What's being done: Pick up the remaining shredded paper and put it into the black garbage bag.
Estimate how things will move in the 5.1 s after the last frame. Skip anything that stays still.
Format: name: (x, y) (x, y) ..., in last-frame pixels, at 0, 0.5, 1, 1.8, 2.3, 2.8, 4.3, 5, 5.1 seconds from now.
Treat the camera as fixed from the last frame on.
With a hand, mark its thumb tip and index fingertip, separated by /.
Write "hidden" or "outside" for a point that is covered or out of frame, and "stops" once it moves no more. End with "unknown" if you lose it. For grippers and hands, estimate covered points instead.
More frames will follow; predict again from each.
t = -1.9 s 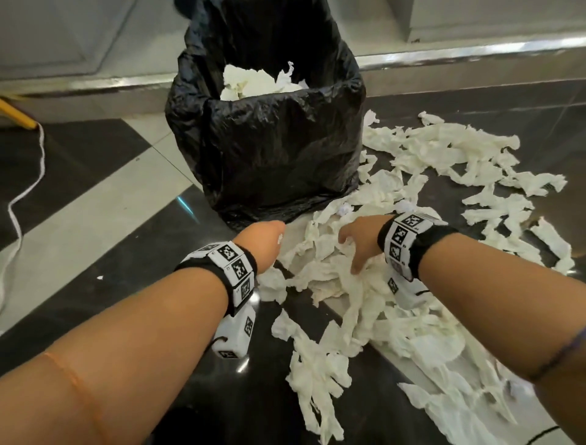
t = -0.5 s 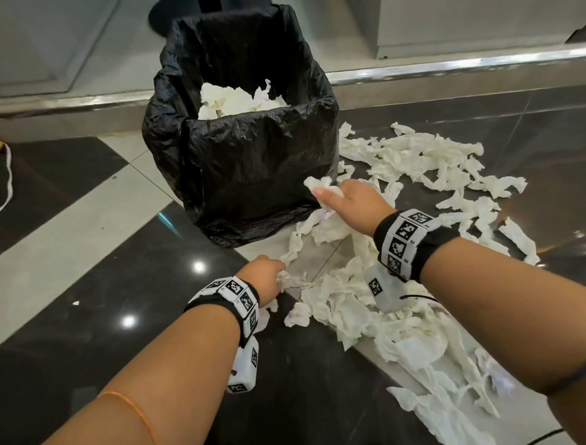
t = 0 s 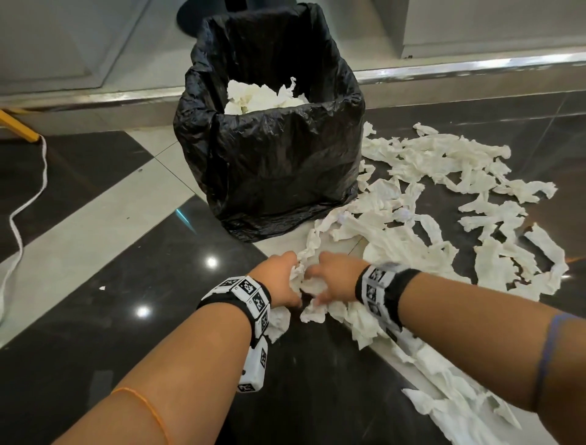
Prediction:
handful of white shredded paper: (295, 286) (293, 281) (305, 287) (262, 289) (257, 294) (251, 211) hidden hidden hidden
handful of white shredded paper: (311, 257) (317, 238) (335, 215) (295, 256) (301, 245) (327, 213) hidden hidden hidden
handful of white shredded paper: (362, 321) (362, 321) (362, 321) (362, 321) (362, 321) (362, 321) (362, 321) (400, 298) (399, 296)
left hand: (301, 302)/(294, 270) (283, 279)/(288, 280) (302, 274)/(304, 266) (262, 272)/(260, 270) (259, 277)/(255, 276) (263, 198)/(265, 194) (356, 93)/(360, 102) (410, 328)/(378, 281) (390, 333)/(389, 300)
right hand: (315, 299)/(305, 275) (335, 241)/(321, 240) (342, 180)/(331, 172) (314, 297)/(294, 282) (322, 264)/(307, 237) (335, 226)/(341, 226) (419, 276)/(376, 262) (409, 220)/(426, 218) (415, 223)/(424, 220)

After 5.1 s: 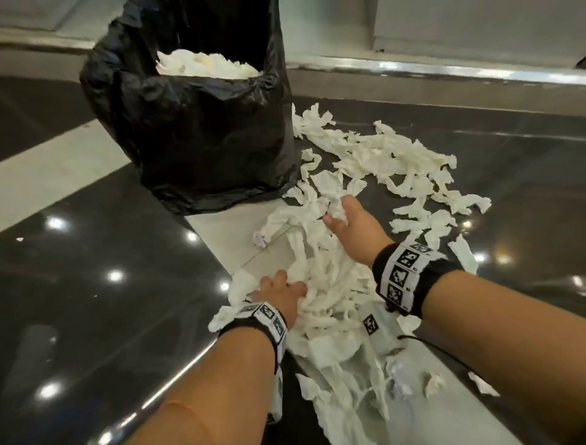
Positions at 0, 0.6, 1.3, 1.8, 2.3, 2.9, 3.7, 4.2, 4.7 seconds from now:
handful of white shredded paper: (307, 284) (299, 259) (255, 255) (221, 243) (190, 258) (184, 258) outside (192, 51) hidden
wide white paper strip: (331, 411) (331, 411) (331, 411) (331, 411) (331, 411) (331, 411) (323, 368) (273, 138) (232, 53)
left hand: (294, 319)/(303, 288) (305, 240)/(297, 235) (268, 247)/(237, 223) (213, 227)/(211, 230) (197, 261)/(178, 249) (183, 262)/(173, 250) outside (180, 82)/(174, 71) (191, 198)/(194, 197)
right hand: (323, 214)/(335, 213) (303, 279)/(306, 225) (325, 248)/(330, 246) (284, 353)/(274, 344) (259, 314)/(254, 307) (243, 346)/(238, 338) (328, 342)/(321, 332) (290, 108)/(297, 96) (248, 60)/(221, 8)

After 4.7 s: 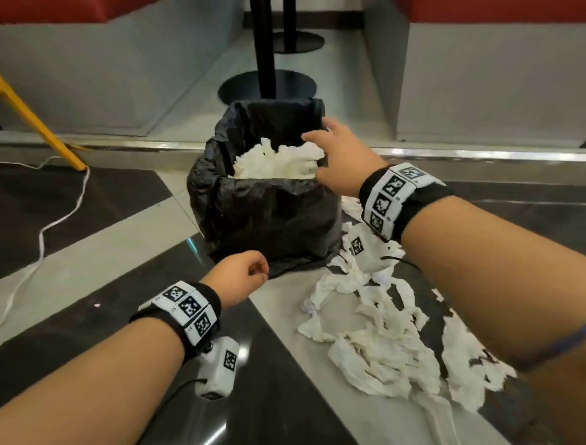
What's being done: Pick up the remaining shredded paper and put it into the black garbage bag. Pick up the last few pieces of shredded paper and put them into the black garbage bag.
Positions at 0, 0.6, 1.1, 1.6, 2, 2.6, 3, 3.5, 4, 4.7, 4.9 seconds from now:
handful of white shredded paper: (383, 360) (413, 375) (403, 361) (400, 368) (389, 363) (390, 361) (394, 363) (408, 367) (399, 366) (416, 351) (417, 351)
handful of white shredded paper: (467, 367) (467, 367) (467, 367) (467, 367) (467, 367) (467, 367) (467, 367) (467, 367) (467, 367) (467, 367) (498, 362)
left hand: (267, 275)/(269, 274) (365, 391)/(391, 391) (376, 355)/(372, 341) (334, 350)/(341, 357) (327, 403)/(335, 385) (340, 394)/(341, 387) (363, 384)/(351, 381) (368, 362)/(374, 353) (358, 358)/(364, 352) (397, 332)/(391, 325) (402, 329)/(395, 322)
right hand: (323, 172)/(303, 139) outside outside outside (494, 397)/(482, 400) outside outside (584, 434)/outside (574, 431)/(572, 427) (559, 356)/(557, 359) (532, 364)/(532, 341)

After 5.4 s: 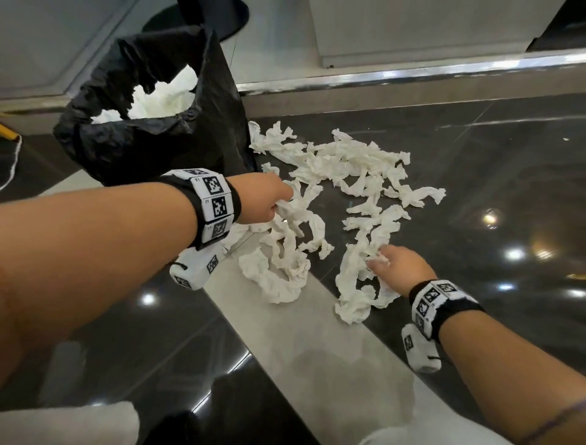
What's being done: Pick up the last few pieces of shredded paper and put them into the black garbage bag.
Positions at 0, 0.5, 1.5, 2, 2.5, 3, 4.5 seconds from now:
handful of white shredded paper: (279, 257) (282, 276) (230, 160) outside (153, 85) hidden hidden
handful of white shredded paper: (371, 271) (362, 252) (97, 34) hidden hidden hidden hidden
handful of white shredded paper: hidden (267, 221) (267, 221) (267, 221) (267, 221) (293, 238) (254, 233)
handful of white shredded paper: hidden hidden (360, 251) (360, 251) (360, 251) (350, 244) (315, 225)
left hand: (273, 205)/(275, 205) (266, 303)/(290, 291) (228, 169)/(235, 166) outside (258, 134)/(272, 112) (313, 279)/(329, 246) (261, 242)/(247, 248)
right hand: (371, 260)/(378, 255) (368, 258)/(361, 245) (98, 37)/outside (283, 68)/(296, 60) (381, 240)/(389, 216) (349, 249)/(355, 260) (313, 221)/(309, 218)

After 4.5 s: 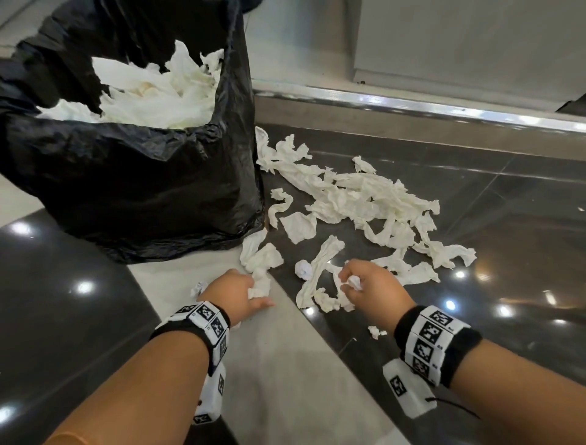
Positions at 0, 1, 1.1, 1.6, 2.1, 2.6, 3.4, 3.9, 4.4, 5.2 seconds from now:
handful of white shredded paper: (256, 280) (211, 129) (171, 32) (136, 47) hidden hidden hidden hidden hidden hidden
handful of white shredded paper: (341, 286) (346, 249) (351, 232) outside (130, 64) hidden hidden hidden hidden hidden
handful of white shredded paper: hidden (253, 252) (253, 252) (253, 252) (253, 252) (253, 252) (258, 244) (306, 220) (304, 236) (279, 92)
handful of white shredded paper: (371, 206) (371, 206) (371, 206) (371, 206) (371, 206) (371, 206) (371, 206) (375, 204) (406, 218) (361, 232)
left hand: (269, 300)/(248, 303) (254, 78)/(226, 83) outside outside (198, 301)/(222, 290) (217, 279)/(231, 276) (249, 267)/(266, 239) (320, 236)/(306, 234) (294, 242)/(295, 235) (306, 25)/(280, 25)
right hand: (343, 286)/(339, 282) (340, 241)/(339, 235) (347, 222)/(345, 215) outside (267, 126)/(258, 132) (322, 294)/(317, 295) (408, 280)/(377, 231) (375, 213)/(377, 211) (397, 212)/(395, 201) (353, 226)/(355, 225)

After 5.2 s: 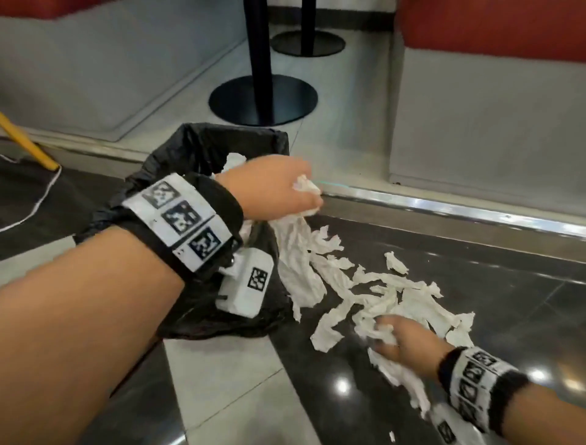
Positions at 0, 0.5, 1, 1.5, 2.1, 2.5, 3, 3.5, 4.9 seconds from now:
handful of white shredded paper: (298, 239) (223, 191) hidden hidden hidden hidden hidden hidden hidden
handful of white shredded paper: (383, 344) (275, 59) (256, 123) (244, 163) (244, 163) (244, 163) (244, 163) (244, 163) hidden
small wad of white paper shreds: (328, 328) (328, 328) (328, 328) (318, 298) (312, 312) (302, 341) (341, 376) (396, 428) hidden
handful of white shredded paper: (426, 310) (426, 310) (426, 310) (422, 309) (424, 309) (461, 341) (443, 370) (444, 362) outside
left hand: (323, 192)/(302, 192) (217, 177)/(211, 174) (242, 136)/(244, 134) (333, 343)/(340, 314) (308, 340)/(308, 312) (298, 354)/(298, 340) (347, 384)/(335, 375) outside/(389, 440) (176, 106)/(176, 103)
right hand: (369, 345)/(371, 344) (218, 46)/(237, 46) (352, 203)/(348, 178) (441, 330)/(442, 296) (428, 307)/(417, 309) (439, 305)/(447, 309) (448, 357)/(438, 353) (445, 345)/(441, 340) outside

